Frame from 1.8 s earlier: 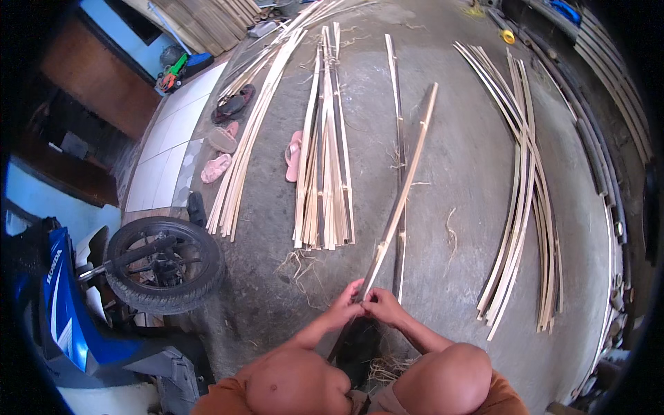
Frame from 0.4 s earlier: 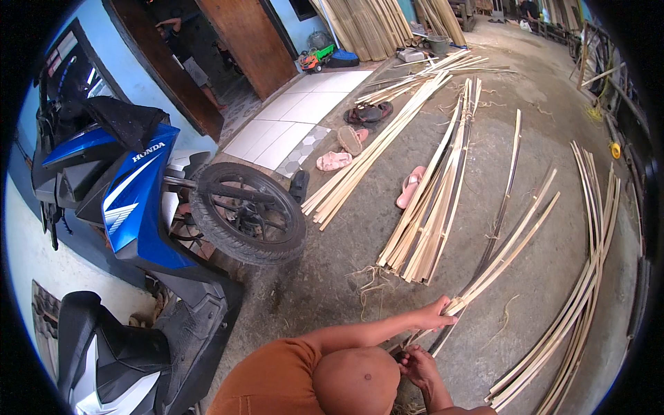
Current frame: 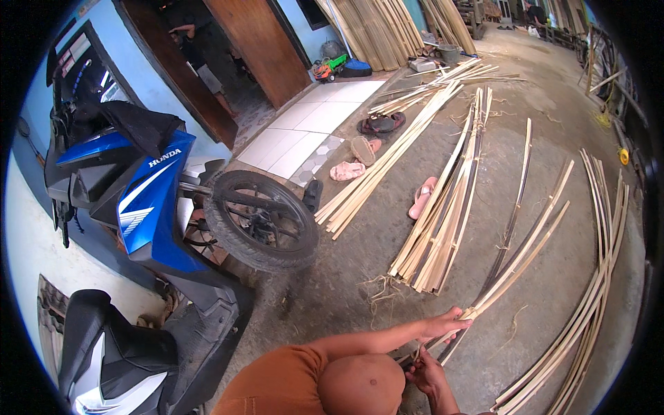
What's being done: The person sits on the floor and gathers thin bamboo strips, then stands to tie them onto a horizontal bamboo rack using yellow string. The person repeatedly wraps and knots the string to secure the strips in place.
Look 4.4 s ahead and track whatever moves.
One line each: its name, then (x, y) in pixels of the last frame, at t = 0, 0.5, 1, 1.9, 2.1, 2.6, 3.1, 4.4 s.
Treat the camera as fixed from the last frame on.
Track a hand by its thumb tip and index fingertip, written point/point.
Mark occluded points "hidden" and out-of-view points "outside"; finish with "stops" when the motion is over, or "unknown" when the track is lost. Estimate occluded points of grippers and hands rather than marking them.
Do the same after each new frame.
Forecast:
pale bamboo strip: (498, 286) (492, 292) (491, 287) (503, 280) (500, 277) (499, 278) (489, 280) (490, 264)
left hand: (470, 321)/(466, 321) (463, 319)/(462, 317) (469, 312)/(469, 307) (481, 301)/(480, 295) (481, 301)/(479, 296) (475, 304)/(475, 300) (466, 302)/(468, 293) (566, 166)/(555, 154)
right hand: (425, 348)/(418, 358) (413, 361)/(416, 353) (445, 352)/(437, 360) (433, 361)/(436, 364) (474, 338)/(462, 354) (518, 317)/(511, 334) (503, 349)/(521, 336) (418, 330)/(405, 321)

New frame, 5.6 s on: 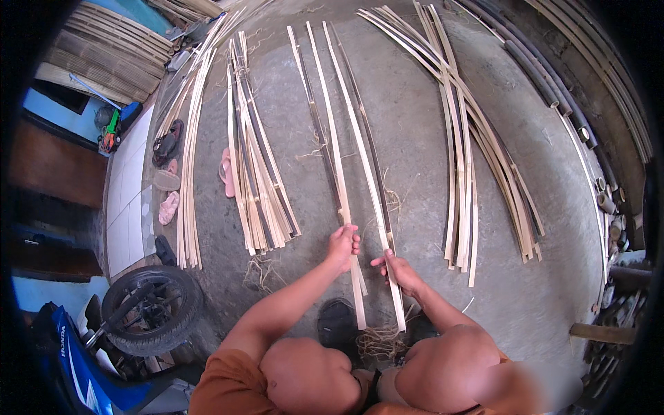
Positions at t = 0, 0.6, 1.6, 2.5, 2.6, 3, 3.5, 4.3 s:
pale bamboo strip: (338, 166) (346, 171) (352, 173) (347, 174) (343, 170) (350, 168) (397, 171) (418, 165)
dark-skinned bamboo strip: (372, 150) (388, 171) (478, 144) (476, 155) stops
pale bamboo strip: (368, 171) (370, 169) (370, 169) (372, 169) (383, 166) (484, 105) hidden hidden
left hand: (351, 225)/(356, 228) (362, 228)/(364, 229) (369, 234)/(367, 232) (358, 222)/(358, 220) (356, 221)/(356, 219) (365, 221)/(363, 218) (420, 229)/(416, 225) (406, 118)/(411, 117)
right hand: (388, 251)/(374, 265) (405, 244)/(399, 251) (486, 206)/(485, 203) (391, 252)/(399, 242) (405, 239)/(409, 230) (523, 188)/(526, 182) (430, 248)/(427, 247) (444, 330)/(442, 334)

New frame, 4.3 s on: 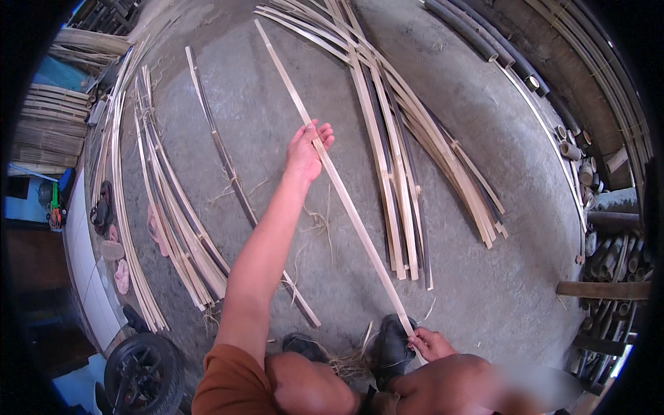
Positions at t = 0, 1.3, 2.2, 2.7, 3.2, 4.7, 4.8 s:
pale bamboo strip: (335, 178) (387, 126) hidden hidden hidden hidden hidden
long pale bamboo strip: (237, 187) (237, 187) (252, 210) (226, 227) (238, 263) (237, 225) (233, 221)
left hand: (310, 125)/(316, 121) (299, 215)/(293, 203) (270, 248)/(260, 242) (249, 314)/(251, 310) (240, 297)/(233, 290) (225, 259)/(235, 254) (216, 248)/(227, 243)
right hand: (412, 339)/(412, 342) (397, 198)/(390, 199) (309, 325)/(311, 319) (230, 233)/(236, 223) (257, 330)/(253, 314) (274, 313)/(282, 316) (267, 311)/(274, 317)

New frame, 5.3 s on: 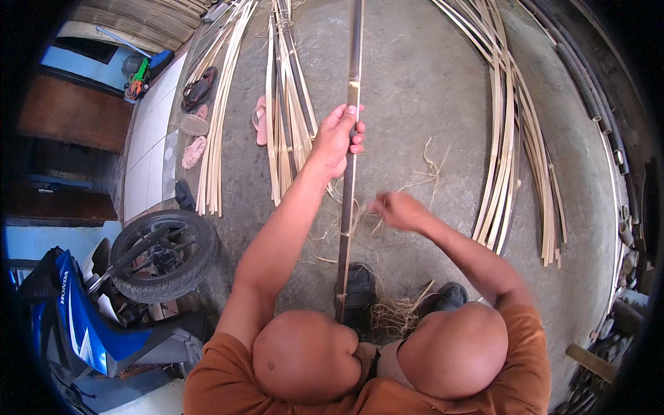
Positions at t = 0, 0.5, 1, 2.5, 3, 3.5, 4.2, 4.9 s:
long pale bamboo strip: (353, 130) (319, 128) (375, 116) (389, 154) (380, 136) (381, 128) (377, 122) (373, 118)
dark-skinned bamboo strip: hidden hidden hidden (395, 154) (427, 129) (536, 125) (537, 131) (537, 131)
pale bamboo strip: hidden hidden hidden (399, 158) (394, 138) (395, 129) (474, 91) (502, 107)
left hand: (355, 109)/(363, 110) (312, 57)/(322, 59) (344, 47)/(339, 51) (398, 194)/(396, 197) (392, 196)/(392, 200) (392, 197)/(392, 201) (391, 190)/(392, 192) (383, 196)/(384, 197)
right hand: (370, 202)/(377, 208) (390, 252)/(398, 211) (371, 237)/(371, 260) (406, 232)/(406, 240) (450, 210)/(449, 209) (567, 212)/(570, 209) (475, 207)/(477, 200) (483, 187)/(481, 182)

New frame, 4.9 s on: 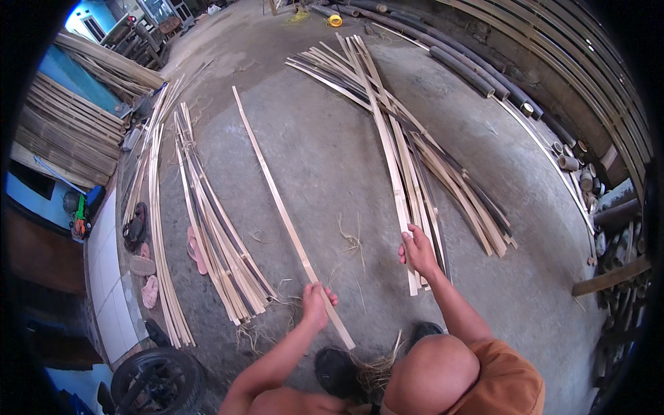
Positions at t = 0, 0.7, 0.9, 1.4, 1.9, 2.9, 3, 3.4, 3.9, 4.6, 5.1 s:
long pale bamboo strip: (285, 218) (301, 173) (347, 114) hidden hidden hidden hidden hidden hidden hidden hidden
pale bamboo strip: (389, 156) (387, 125) hidden hidden hidden hidden hidden hidden hidden hidden hidden
crossed pile of bamboo strips: (394, 130) (394, 130) (394, 130) (394, 130) (394, 130) (394, 130) (394, 130) (394, 130) (391, 144) (386, 192) (365, 248)
left hand: (321, 283)/(322, 283) (379, 261)/(382, 261) (382, 269)/(381, 263) (385, 407)/(367, 388) (593, 301)/(538, 312) (360, 56)/(331, 87) (358, 63)/(329, 91) (378, 106)/(365, 124) (383, 106)/(381, 125) (372, 131)/(376, 145) (345, 185)/(347, 203)
right hand: (404, 233)/(402, 229) (395, 257)/(398, 250) (480, 173)/(478, 174) unknown

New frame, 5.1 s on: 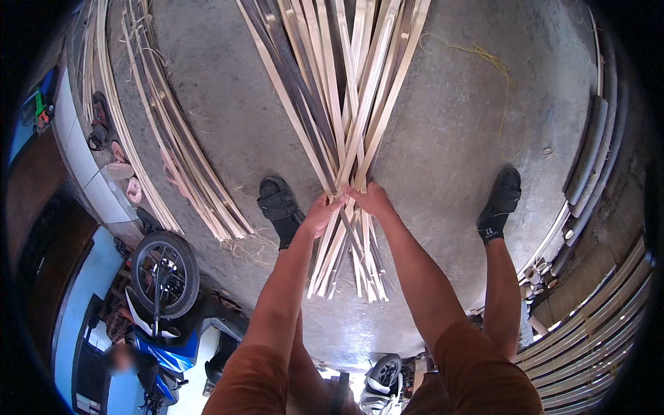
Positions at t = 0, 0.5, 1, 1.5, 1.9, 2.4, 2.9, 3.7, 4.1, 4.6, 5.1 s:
long pale bamboo strip: hidden hidden hidden hidden (572, 406) (572, 384) (578, 383) outside outside stops
crossed pile of bamboo strips: (347, 176) (364, 341) (364, 341) (364, 341) (364, 341) (364, 341) (364, 341) hidden hidden hidden hidden
left hand: (345, 199)/(342, 192) (239, 301)/(231, 278) unknown
right hand: (345, 191)/(358, 190) (510, 326)/(509, 315) outside outside outside outside outside outside outside outside outside

